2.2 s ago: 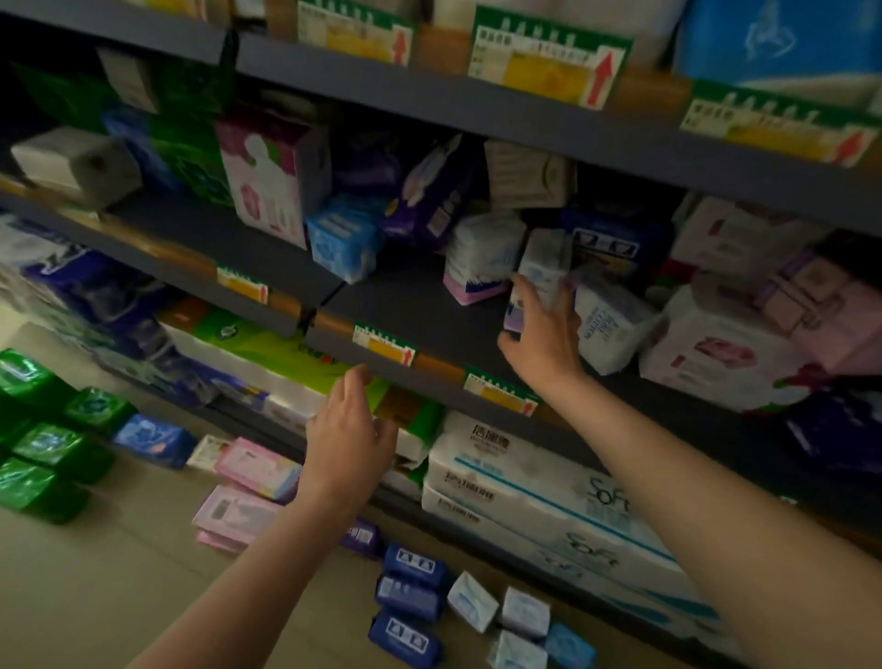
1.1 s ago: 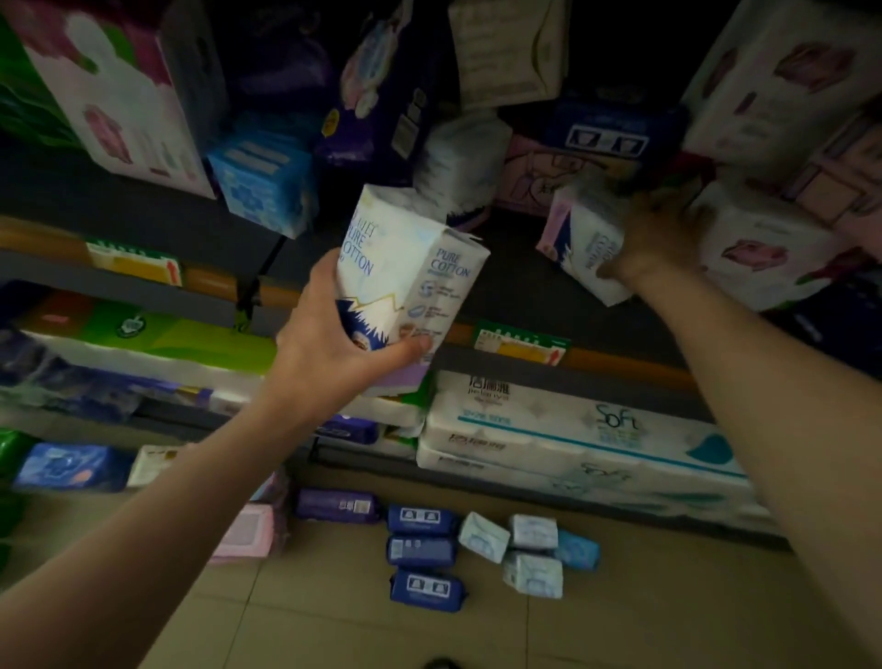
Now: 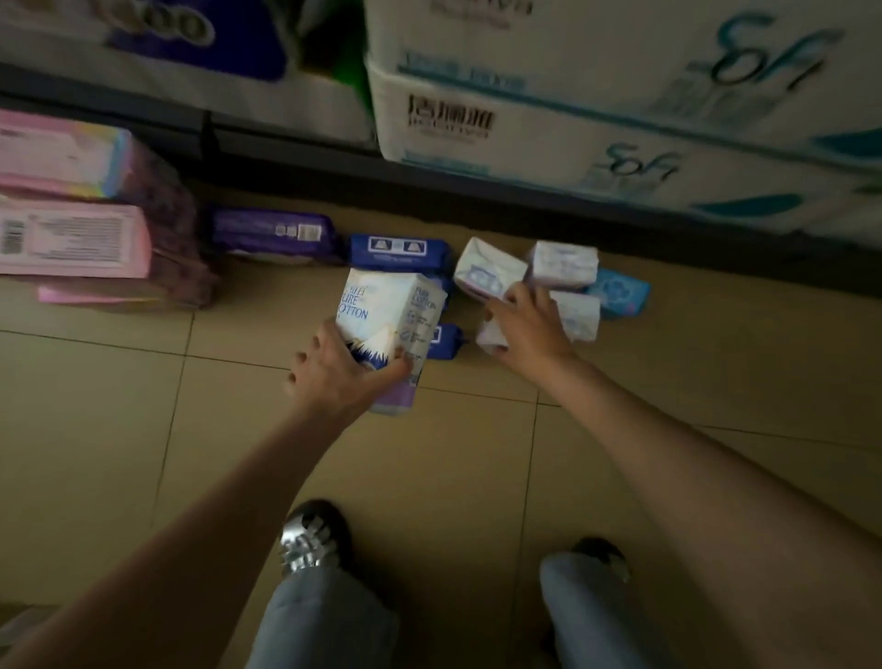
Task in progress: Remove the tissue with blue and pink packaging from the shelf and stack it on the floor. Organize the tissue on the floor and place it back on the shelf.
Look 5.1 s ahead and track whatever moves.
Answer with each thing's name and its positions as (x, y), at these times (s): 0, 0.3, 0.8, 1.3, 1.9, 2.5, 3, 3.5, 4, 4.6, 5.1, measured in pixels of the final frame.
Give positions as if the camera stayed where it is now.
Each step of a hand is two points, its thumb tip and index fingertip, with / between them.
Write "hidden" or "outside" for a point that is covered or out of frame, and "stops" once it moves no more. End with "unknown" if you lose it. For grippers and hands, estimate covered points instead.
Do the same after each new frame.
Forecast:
white Pure Cotton pack with purple base: (387, 335) (385, 340) (473, 361) (544, 356) hidden hidden hidden hidden hidden hidden hidden
white Pure Cotton pack with pink base: (499, 331) (469, 312) (485, 310) (485, 310) (485, 310) hidden hidden hidden hidden hidden hidden
left hand: (420, 356)/(349, 333) (414, 367)/(347, 331) (475, 423)/(422, 341) (459, 411)/(433, 355) unknown
right hand: (486, 341)/(481, 300) (444, 317)/(432, 280) (462, 366)/(478, 338) (569, 370)/(559, 322) unknown

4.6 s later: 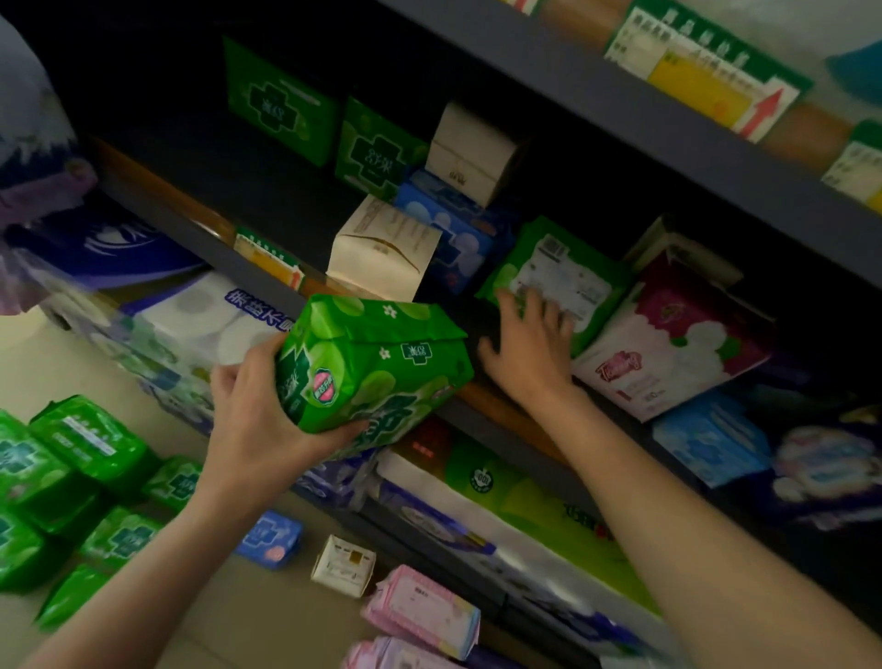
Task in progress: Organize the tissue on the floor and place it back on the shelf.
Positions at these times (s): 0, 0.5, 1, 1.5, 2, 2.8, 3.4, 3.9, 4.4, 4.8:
green pack with cross logo: (372, 370) (359, 372) (344, 381) (133, 483) outside outside outside outside (36, 555) (78, 523)
green pack with cross logo: (558, 283) (536, 287) (529, 319) (217, 376) (93, 584) (124, 561) (172, 469) (187, 460) stops
left hand: (359, 423)/(298, 330) (346, 421)/(281, 327) (332, 432)/(263, 346) (166, 507)/(73, 514) outside outside outside outside outside outside
right hand: (483, 333)/(504, 276) (520, 282)/(554, 214) (502, 338)/(541, 243) (215, 457)/(266, 261) (64, 558)/(137, 483) (155, 559)/(110, 546) (148, 490)/(179, 433) (17, 601)/outside (70, 581)/(87, 525) (110, 542)/(127, 511)

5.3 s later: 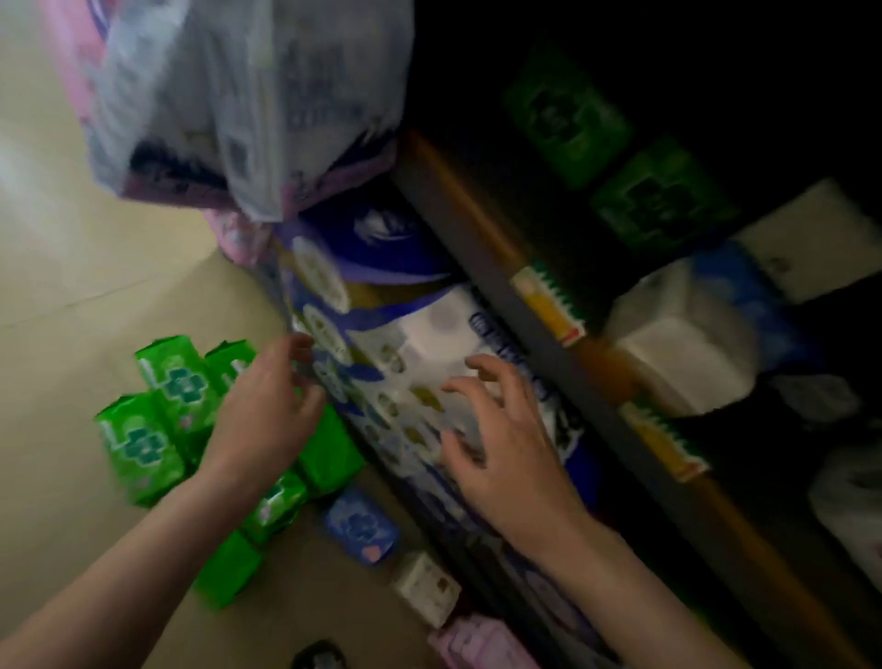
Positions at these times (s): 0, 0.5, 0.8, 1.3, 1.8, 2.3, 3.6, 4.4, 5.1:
green pack with cross logo: (661, 200) (661, 200) (637, 196) (641, 194) (651, 188) (508, 215) (426, 233) (396, 234) outside
green pack with cross logo: (565, 114) (565, 114) (565, 114) (565, 114) (565, 114) (565, 114) (521, 128) (531, 189) (260, 477)
left hand: (314, 386)/(313, 345) (486, 269)/(489, 214) (509, 219)/(528, 163) (498, 212)/(517, 150) (474, 235)/(485, 173) (470, 244)/(448, 110) (475, 214)/(427, 173) (484, 176)/(376, 158) (52, 572)/(18, 514)
right hand: (437, 424)/(433, 386) (595, 258)/(647, 178) (608, 219)/(687, 149) (645, 226)/(672, 146) (629, 230)/(646, 143) (516, 231)/(513, 131) (589, 140)/(580, 139) (641, 171)/(639, 153) (261, 502)/(299, 406)

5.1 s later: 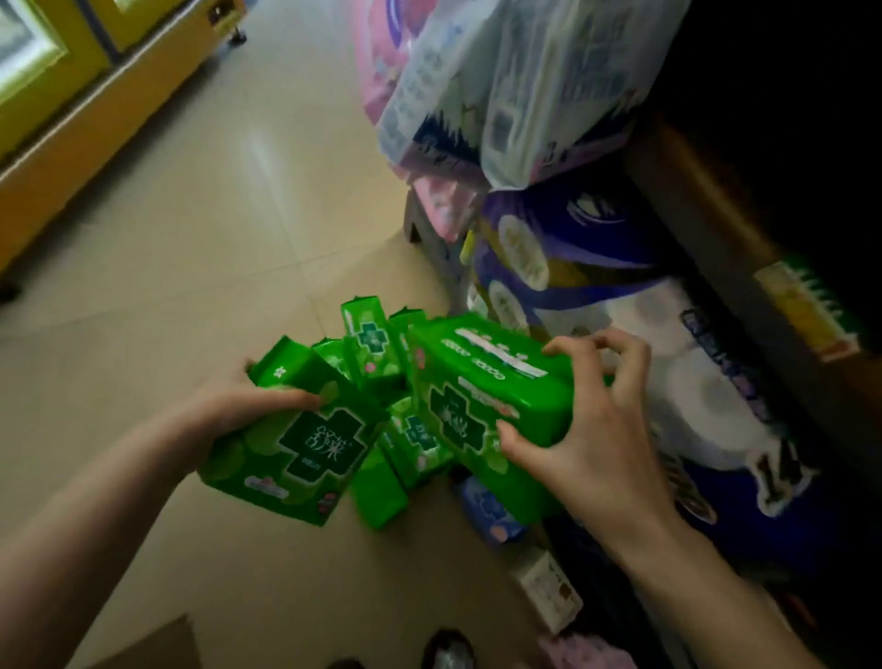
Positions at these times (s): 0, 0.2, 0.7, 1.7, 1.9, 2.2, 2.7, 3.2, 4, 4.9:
green pack with cross logo: (296, 435) (278, 453) (304, 469) (296, 481) (280, 484) (244, 507) (314, 518) (375, 453) outside hidden
green pack with cross logo: (489, 407) (479, 433) (453, 401) (416, 353) (346, 347) (337, 355) (349, 344) (349, 344) (349, 344) hidden
left hand: (340, 432)/(304, 388) (296, 441)/(271, 420) (313, 453)/(292, 436) (290, 456)/(266, 454) (277, 455)/(247, 462) (242, 485)/(206, 488) (296, 517)/(306, 476) (301, 479)/(292, 466) outside outside
right hand: (494, 428)/(537, 351) (447, 408)/(475, 347) (419, 410)/(435, 329) (396, 379)/(411, 335) (342, 380)/(361, 341) (311, 392)/(336, 363) (312, 523)/(296, 444) (379, 476)/(392, 435) outside unknown

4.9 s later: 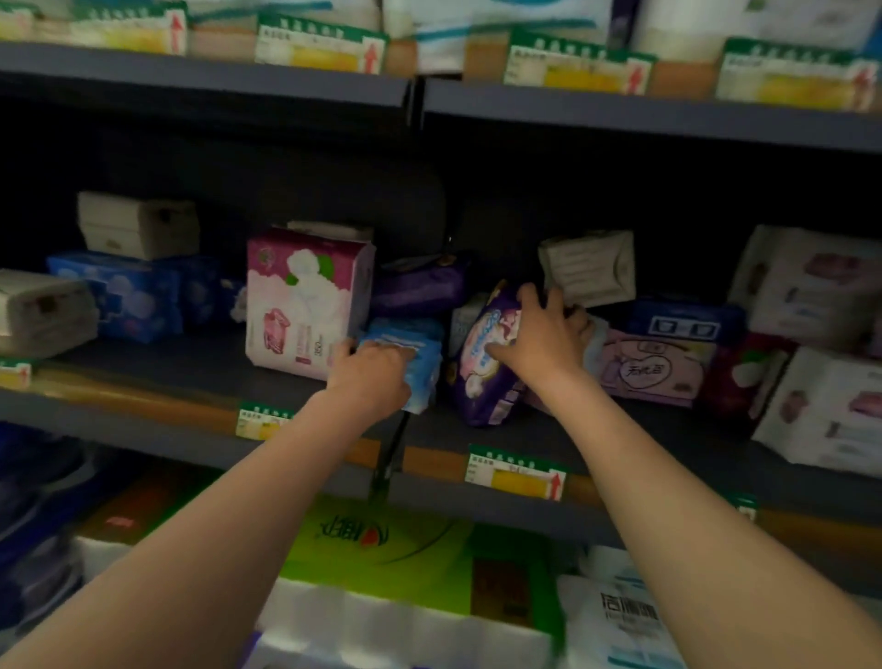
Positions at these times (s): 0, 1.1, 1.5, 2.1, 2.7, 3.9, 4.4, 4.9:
purple 420 pack: (489, 356) (312, 369) (105, 431) outside outside outside outside outside
small light blue pack: (407, 361) (394, 367) (353, 318) outside outside outside outside outside
left hand: (400, 375)/(413, 340) (293, 371)/(286, 295) (156, 427)/(144, 367) outside outside outside outside outside
right hand: (491, 346)/(520, 289) (390, 384)/(389, 341) (357, 307)/(395, 270) outside outside outside outside outside

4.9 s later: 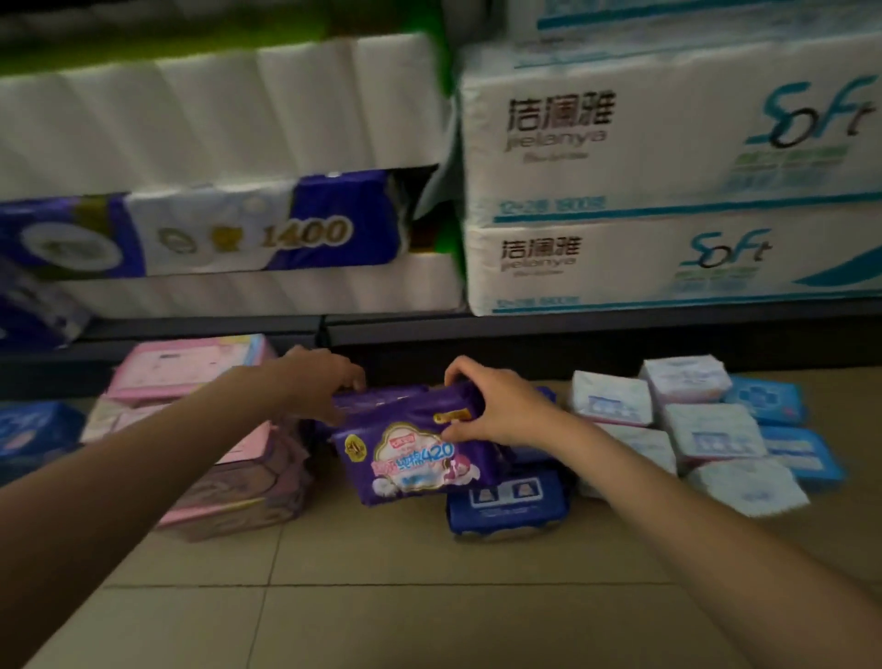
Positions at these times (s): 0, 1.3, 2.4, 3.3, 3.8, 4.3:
left hand: (354, 418)/(367, 383) outside outside outside outside unknown
right hand: (438, 435)/(444, 388) outside outside outside outside outside

